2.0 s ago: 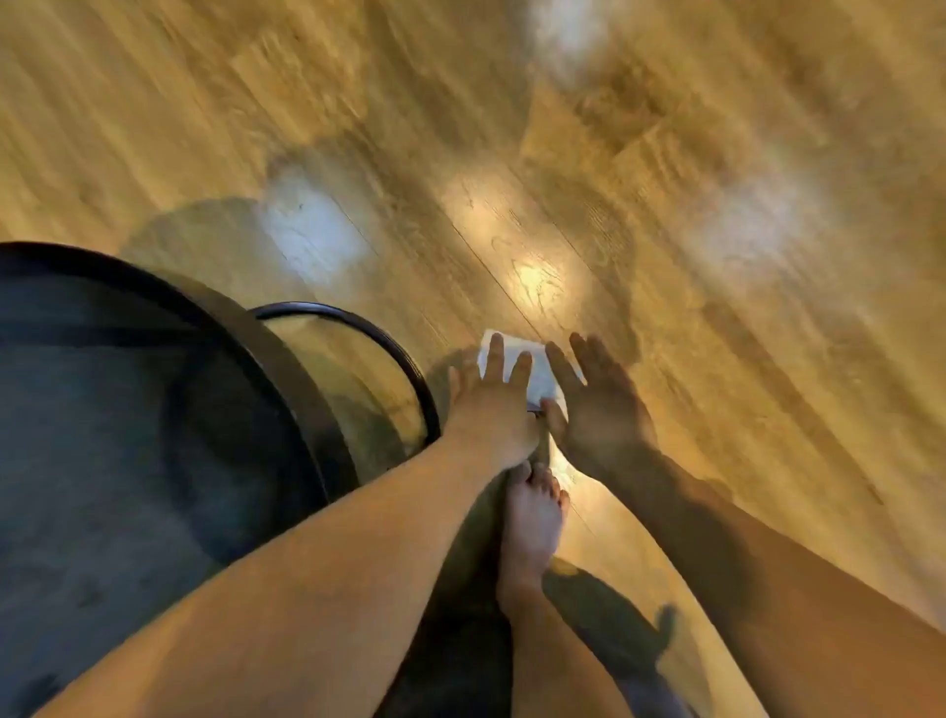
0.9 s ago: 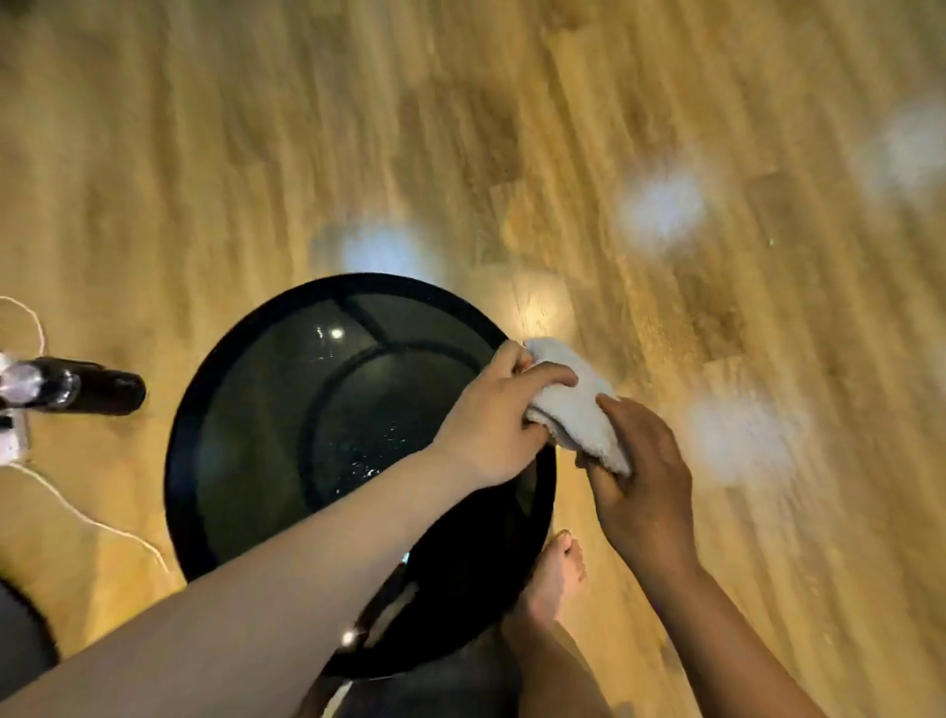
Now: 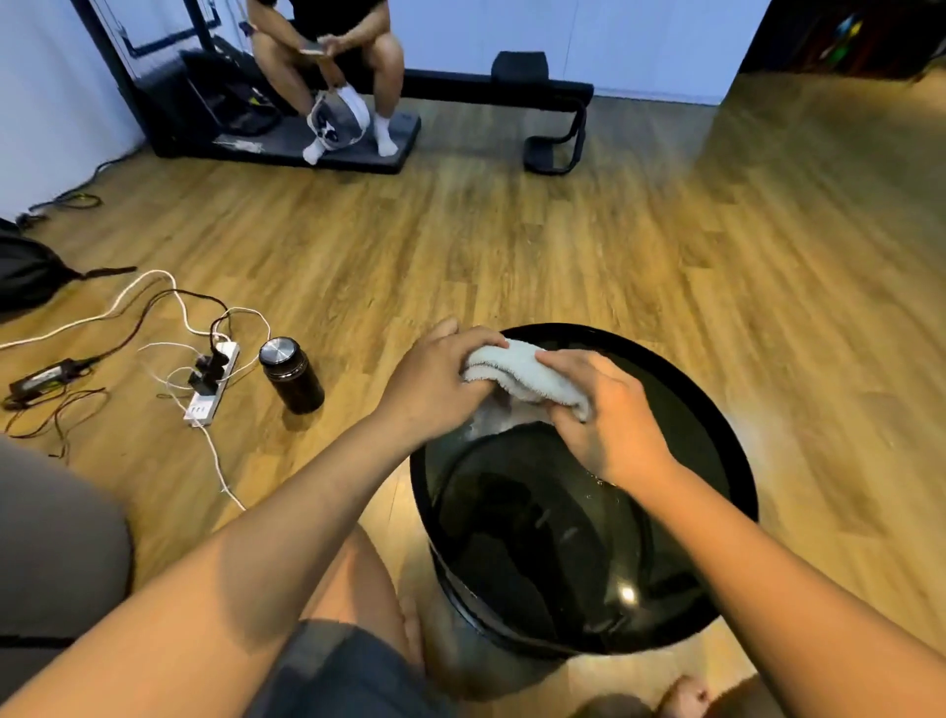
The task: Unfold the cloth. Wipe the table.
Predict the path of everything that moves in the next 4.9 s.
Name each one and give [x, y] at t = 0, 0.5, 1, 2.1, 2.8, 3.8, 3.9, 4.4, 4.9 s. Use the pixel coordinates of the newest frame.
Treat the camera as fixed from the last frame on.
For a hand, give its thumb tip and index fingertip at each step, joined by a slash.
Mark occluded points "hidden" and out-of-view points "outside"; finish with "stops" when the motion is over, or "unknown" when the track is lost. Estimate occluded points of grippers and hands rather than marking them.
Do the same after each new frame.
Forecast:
white cloth: [520, 380] [553, 531] [581, 546] [606, 599] [644, 533] [667, 509] [619, 540] [675, 473] [552, 548]
left hand: [485, 377]/[506, 348] [540, 481]/[539, 478] [548, 510]/[546, 481] [524, 534]/[516, 495] [533, 538]/[521, 488] [530, 534]/[518, 486] stops
right hand: [556, 410]/[538, 359] [604, 490]/[607, 473] [626, 486]/[623, 482] [585, 601]/[589, 556] [616, 540]/[635, 509] [656, 518]/[669, 509] [588, 557]/[600, 553] [667, 479]/[686, 465] [531, 567]/[536, 542]

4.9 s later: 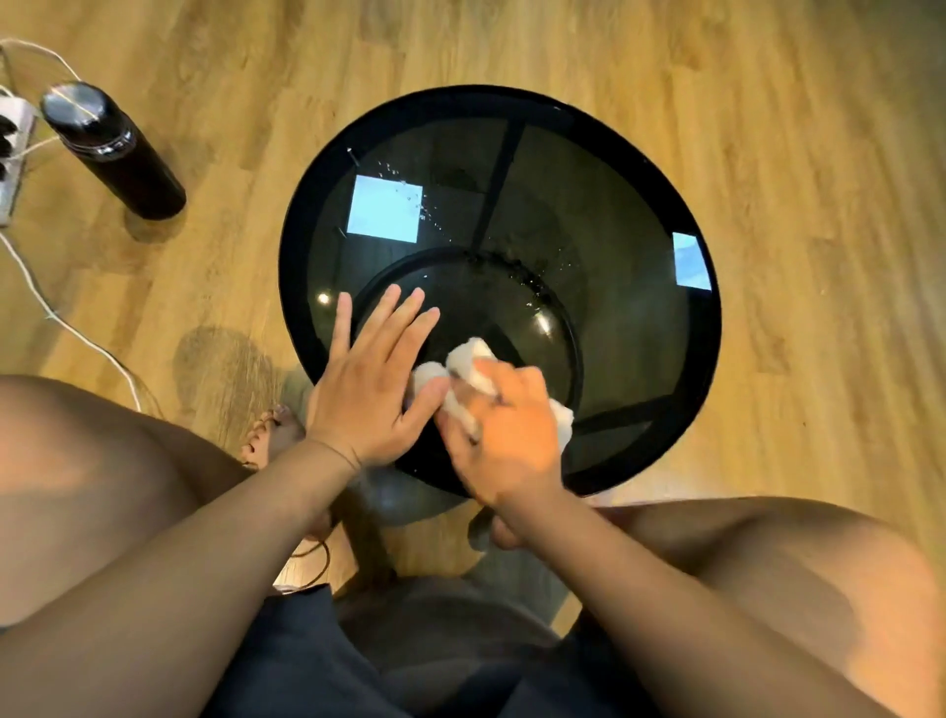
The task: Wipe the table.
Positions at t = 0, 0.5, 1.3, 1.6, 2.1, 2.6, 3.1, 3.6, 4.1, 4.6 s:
white cloth: [476, 388] [687, 317] [654, 353] [422, 435] [327, 214] [417, 401] [350, 136] [414, 426] [371, 114] [444, 378]
left hand: [443, 369]/[432, 311] [436, 363]/[424, 312] [386, 323]/[370, 271] [362, 306]/[338, 253] [340, 291]/[312, 240] [353, 277]/[324, 226] [358, 269]/[325, 220] [359, 274]/[330, 225] [354, 268]/[323, 222] [366, 276]/[345, 232]
right hand: [447, 411]/[456, 381] [683, 326]/[704, 317] [648, 372]/[664, 357] [410, 466]/[405, 416] [318, 227]/[327, 208] [405, 414]/[396, 377] [340, 138]/[359, 120] [407, 440]/[409, 404] [369, 117]/[394, 110] [462, 357]/[452, 354]

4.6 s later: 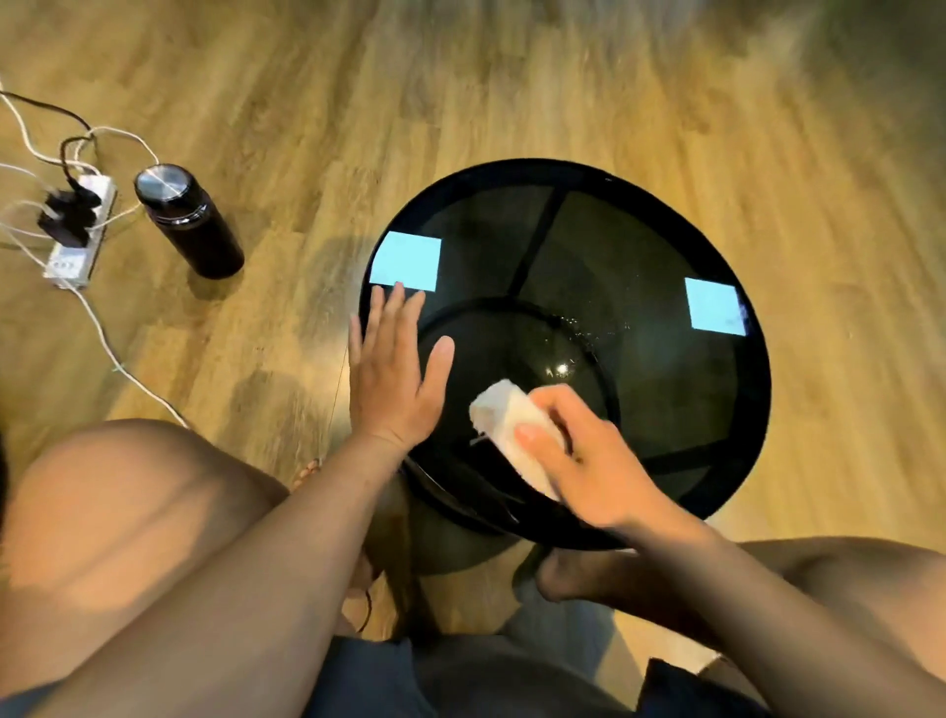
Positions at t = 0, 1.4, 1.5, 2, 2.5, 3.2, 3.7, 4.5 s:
white cloth: [520, 434] [708, 339] [621, 366] [699, 299] [491, 383] [494, 343] [692, 268] [647, 229]
left hand: [444, 337]/[419, 297] [483, 369]/[457, 320] [481, 367]/[454, 318] [477, 368]/[453, 317] [475, 369]/[459, 317] [457, 346]/[438, 296] [454, 342]/[430, 293] [454, 344]/[424, 291]
right hand: [539, 413]/[526, 410] [650, 332]/[652, 312] [575, 371]/[571, 347] [692, 317]/[692, 293] [468, 434]/[458, 414] [456, 373]/[454, 345] [689, 275]/[691, 263] [642, 239]/[642, 228]

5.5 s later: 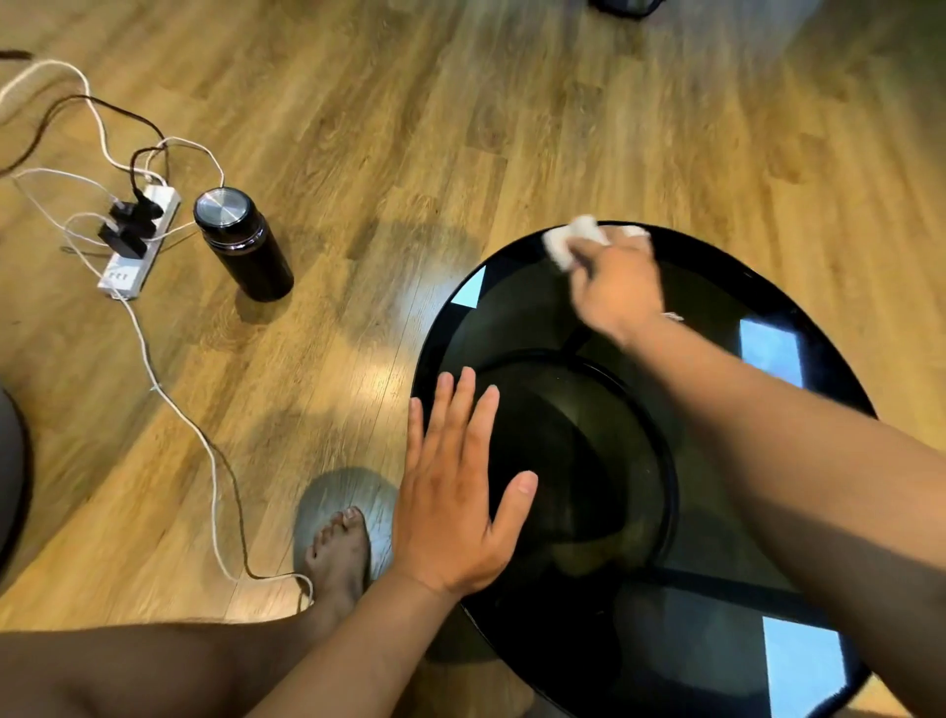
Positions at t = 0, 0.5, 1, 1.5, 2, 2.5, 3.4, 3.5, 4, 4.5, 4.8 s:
white cloth: [591, 246] [643, 407] [484, 320] [651, 670] outside [653, 634] [553, 314] [553, 358] [608, 672] [567, 547] [517, 346]
left hand: [522, 465]/[488, 386] [518, 466]/[483, 386] [510, 461]/[475, 383] [547, 463]/[555, 445] [729, 673]/[681, 655] [557, 489]/[533, 419] [529, 459]/[501, 377] [526, 456]/[500, 377] [506, 494]/[483, 418] [529, 485]/[500, 404] [533, 492]/[499, 404]
right hand: [583, 268]/[575, 255] [660, 418]/[632, 408] [479, 352]/[465, 333] [667, 691]/[658, 607] [816, 713]/[783, 662] [608, 639]/[612, 558] [520, 332]/[524, 289] [509, 405]/[514, 356] [636, 675]/[612, 633] [514, 547]/[520, 470] [487, 344]/[499, 292]

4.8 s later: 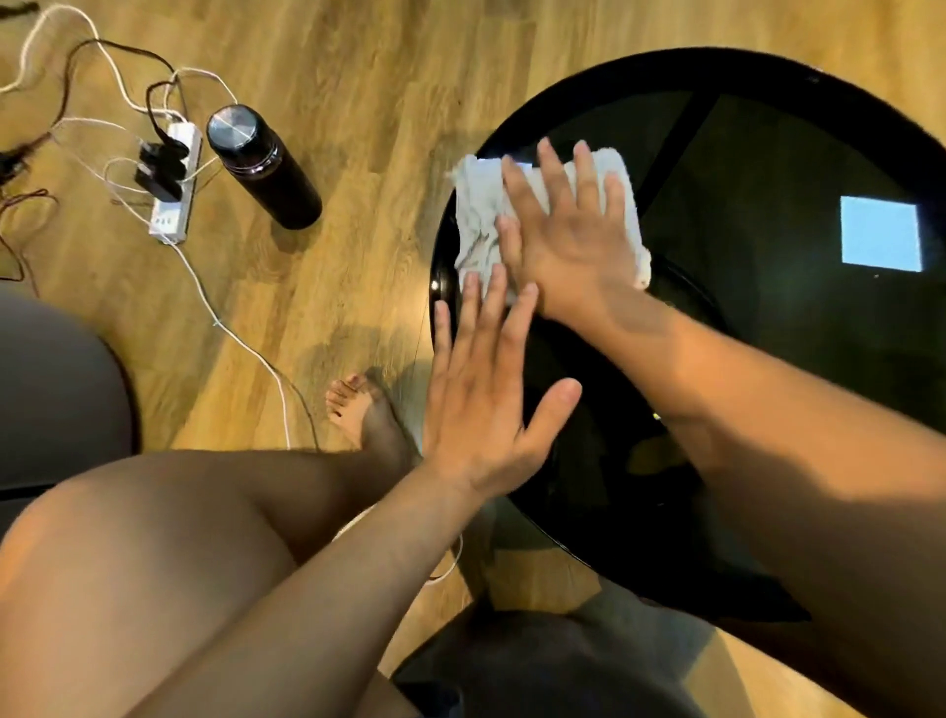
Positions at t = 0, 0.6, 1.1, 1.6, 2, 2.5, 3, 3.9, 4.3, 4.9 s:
white cloth: [544, 222] [578, 329] [755, 575] [794, 457] [782, 236] [766, 50] outside [721, 467] [765, 470] [636, 280]
left hand: [563, 369]/[521, 281] [559, 367]/[524, 280] [799, 546]/[770, 505] [639, 383]/[617, 317] [638, 373]/[619, 287] [637, 380]/[620, 283] [642, 364]/[616, 275] [680, 470]/[654, 433] [625, 388]/[607, 353] [586, 336]/[546, 252]
right hand: [509, 222]/[518, 161] [584, 348]/[580, 300] [739, 589]/[772, 527] [715, 513]/[747, 418] [723, 262]/[738, 203] [721, 65]/[734, 27] outside [821, 460]/[707, 415] [799, 459]/[846, 389] [563, 301]/[580, 229]

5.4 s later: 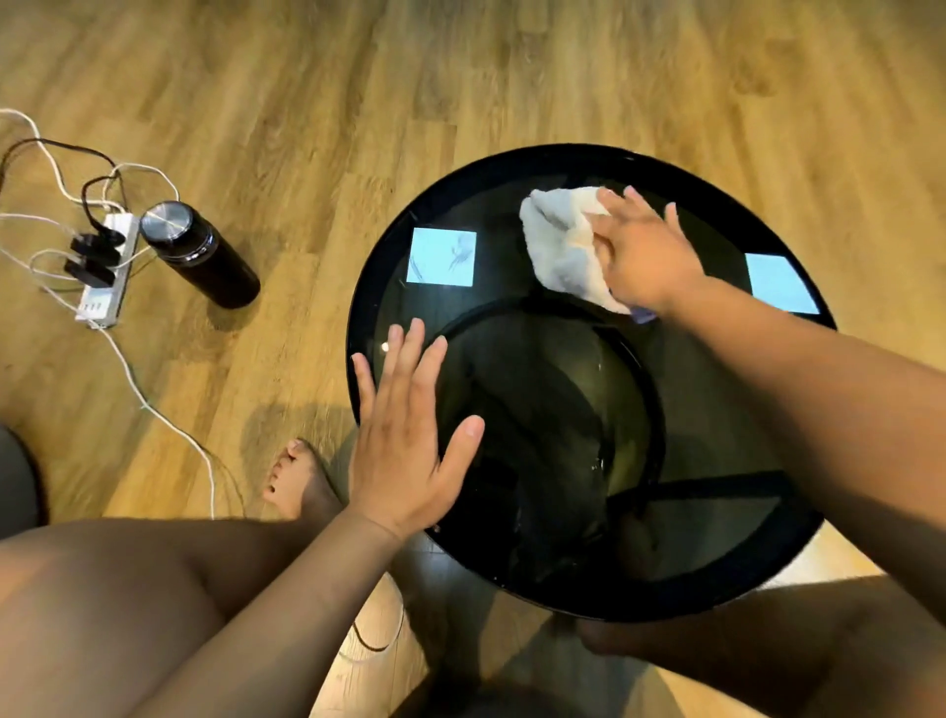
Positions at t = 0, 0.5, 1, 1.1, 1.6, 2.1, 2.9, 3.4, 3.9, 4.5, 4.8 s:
white cloth: [582, 249] [714, 451] [672, 473] [790, 459] [536, 440] [512, 391] [437, 318] [724, 245] [425, 212] [815, 354] [625, 523]
left hand: [470, 410]/[439, 339] [474, 408]/[443, 341] [457, 408]/[434, 341] [455, 408]/[431, 340] [414, 392]/[400, 330] [419, 384]/[400, 324] [429, 365]/[396, 301] [440, 366]/[409, 305] [431, 365]/[393, 304] [430, 359]/[399, 304] [430, 359]/[404, 307]
right hand: [599, 238]/[579, 216] [711, 484]/[699, 440] [688, 507]/[675, 462] [774, 482]/[768, 449] [536, 468]/[533, 424] [479, 422]/[485, 385] [425, 332]/[429, 320] [726, 260]/[730, 257] [437, 213]/[429, 179] [817, 361]/[815, 340] [622, 544]/[634, 498]

